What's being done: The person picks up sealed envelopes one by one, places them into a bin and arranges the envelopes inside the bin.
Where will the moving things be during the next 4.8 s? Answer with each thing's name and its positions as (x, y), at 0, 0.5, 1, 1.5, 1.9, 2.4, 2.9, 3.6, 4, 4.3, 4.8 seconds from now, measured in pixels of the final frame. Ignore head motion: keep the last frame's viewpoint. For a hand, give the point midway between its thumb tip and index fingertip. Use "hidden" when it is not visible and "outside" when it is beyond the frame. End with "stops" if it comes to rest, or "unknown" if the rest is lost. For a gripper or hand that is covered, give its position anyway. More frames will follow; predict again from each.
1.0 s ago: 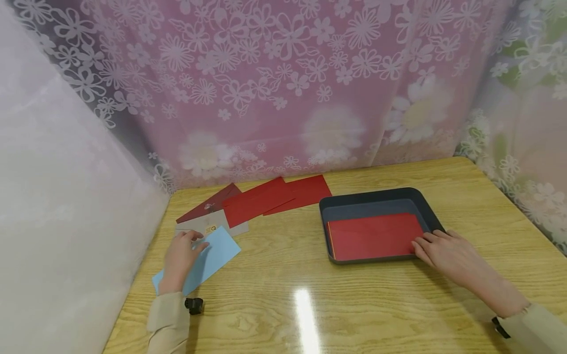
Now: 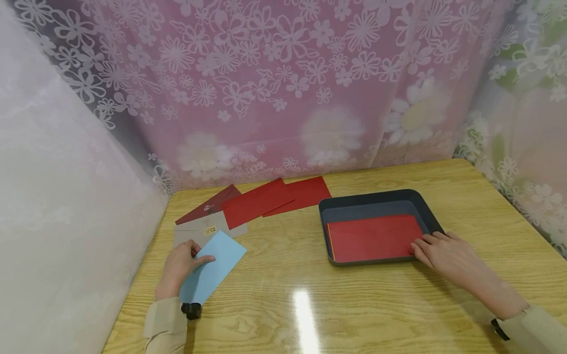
light blue envelope: (202, 272) (207, 268) (218, 254) (243, 238) (268, 221) (316, 207) (371, 201) (373, 228) (373, 235) (375, 240) (375, 240)
left hand: (213, 257) (218, 241) (233, 228) (260, 215) (287, 200) (335, 187) (383, 178) (387, 209) (374, 219) (362, 219) (316, 199)

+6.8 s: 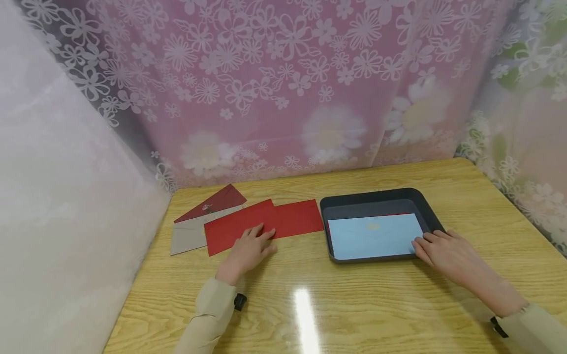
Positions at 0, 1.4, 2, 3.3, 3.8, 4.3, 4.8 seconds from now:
red envelope: (241, 226) (241, 243) (243, 248) (262, 215) (309, 199) (368, 196) (373, 229)
red envelope: (288, 220) (284, 237) stops
left hand: (281, 239) (239, 236) (238, 245) (256, 200) (302, 181) (352, 183) (367, 210)

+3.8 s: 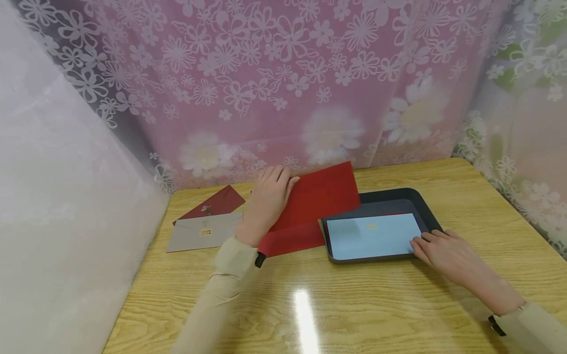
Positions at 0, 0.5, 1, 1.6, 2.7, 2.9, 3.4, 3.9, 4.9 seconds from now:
red envelope: (307, 199) (365, 195) (371, 227) (372, 237) stops
red envelope: (288, 239) (288, 239) (288, 239) (288, 239) (282, 236) (283, 239) (281, 245) (273, 229) (311, 201)
left hand: (300, 181) (351, 182) (366, 210) (349, 204) (278, 227) (279, 231) (276, 237) (270, 213) (300, 185)

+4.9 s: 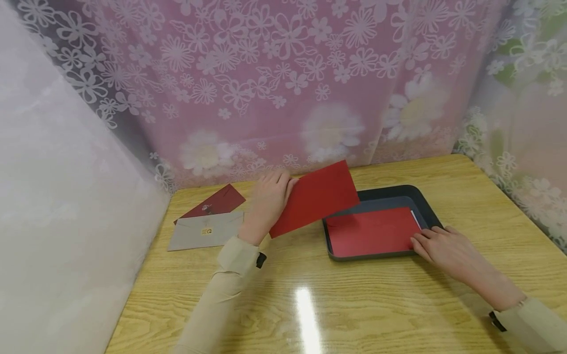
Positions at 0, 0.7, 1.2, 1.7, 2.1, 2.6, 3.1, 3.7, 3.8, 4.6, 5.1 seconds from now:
red envelope: (310, 199) (372, 191) (375, 222) (374, 232) stops
gray envelope with gold seal: (206, 231) (206, 231) (206, 231) (206, 231) (206, 231) (206, 231) (206, 231) (207, 231) (207, 230) (223, 233) (242, 236)
maroon envelope with flower emblem: (208, 207) (208, 207) (208, 207) (208, 207) (208, 207) (208, 207) (208, 207) (209, 207) (209, 207) (227, 210) (244, 212)
left hand: (300, 183) (356, 180) (368, 203) (368, 210) (354, 194) (303, 195) (255, 203) (233, 219) (232, 218) (250, 222) (270, 225)

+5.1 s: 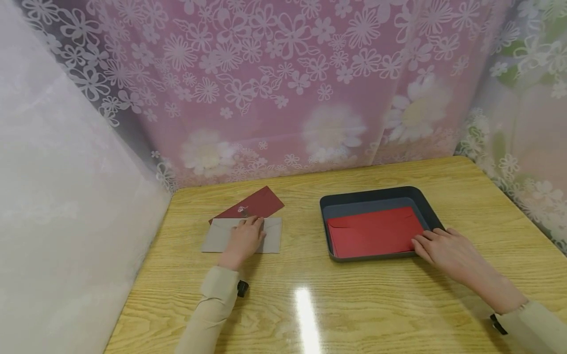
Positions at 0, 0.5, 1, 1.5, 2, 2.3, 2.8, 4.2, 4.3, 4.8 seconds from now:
gray envelope with gold seal: (243, 235) (253, 239) (253, 239) (257, 242) (259, 243) (263, 231) (282, 217) (376, 229) stops
left hand: (271, 224) (281, 228) (259, 224) (259, 234) (259, 229) (259, 211) (278, 197) (370, 207) (369, 208) (357, 203)

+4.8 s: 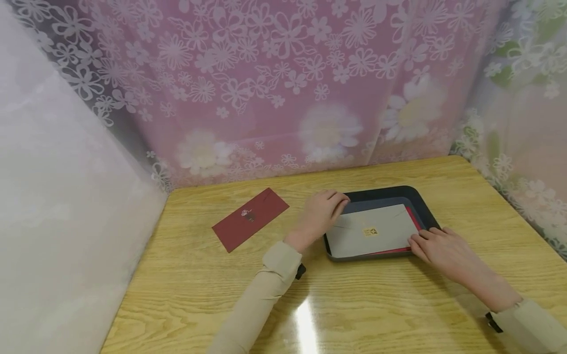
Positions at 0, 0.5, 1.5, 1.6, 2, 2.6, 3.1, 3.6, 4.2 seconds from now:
maroon envelope with flower emblem: (250, 218) (250, 218) (249, 218) (249, 218) (250, 222) (250, 211) (262, 203) (300, 189) (362, 192)
left hand: (353, 203) (302, 195) (247, 216) (247, 217) (246, 226) (243, 202) (252, 192) (288, 176) (346, 179)

